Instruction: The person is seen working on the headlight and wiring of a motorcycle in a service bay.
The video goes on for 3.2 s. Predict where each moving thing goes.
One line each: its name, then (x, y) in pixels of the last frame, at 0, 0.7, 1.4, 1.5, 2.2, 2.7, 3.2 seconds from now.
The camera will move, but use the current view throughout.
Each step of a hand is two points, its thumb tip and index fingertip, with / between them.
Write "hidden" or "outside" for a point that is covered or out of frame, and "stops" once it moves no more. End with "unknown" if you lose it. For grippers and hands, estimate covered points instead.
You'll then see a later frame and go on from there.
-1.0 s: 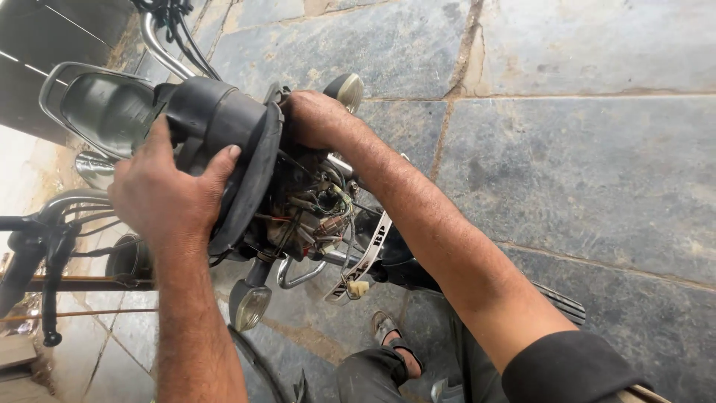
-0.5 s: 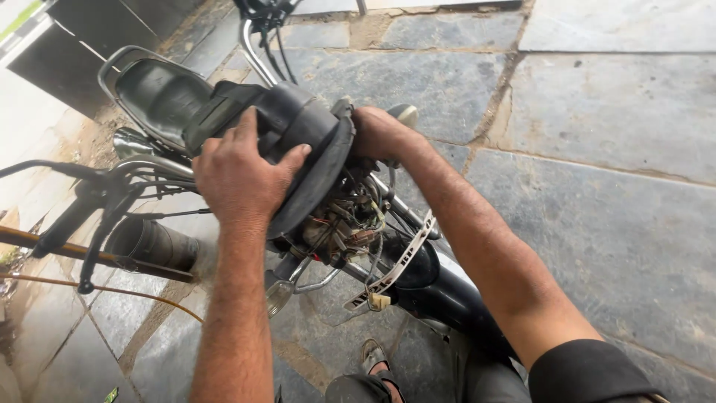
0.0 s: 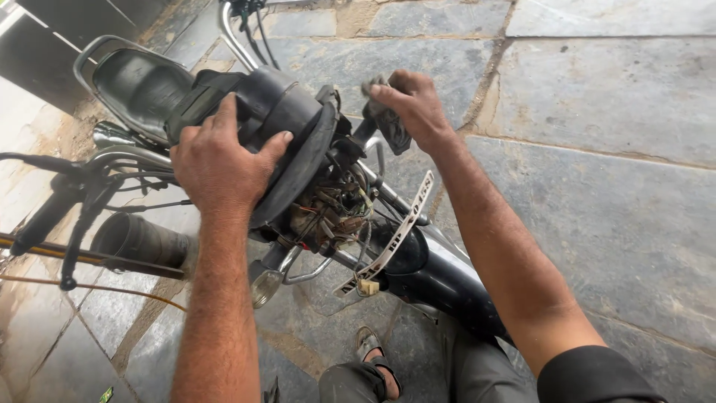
dark grey cleaning rag: (387, 116) (344, 149) (347, 149) (348, 150) (351, 142) (350, 132) (355, 133)
right hand: (376, 103)/(373, 99) (343, 151)/(342, 135) (333, 146)/(335, 140) (334, 146)/(337, 144) (347, 137)/(344, 140) (347, 132)/(341, 114) (375, 145)/(363, 136)

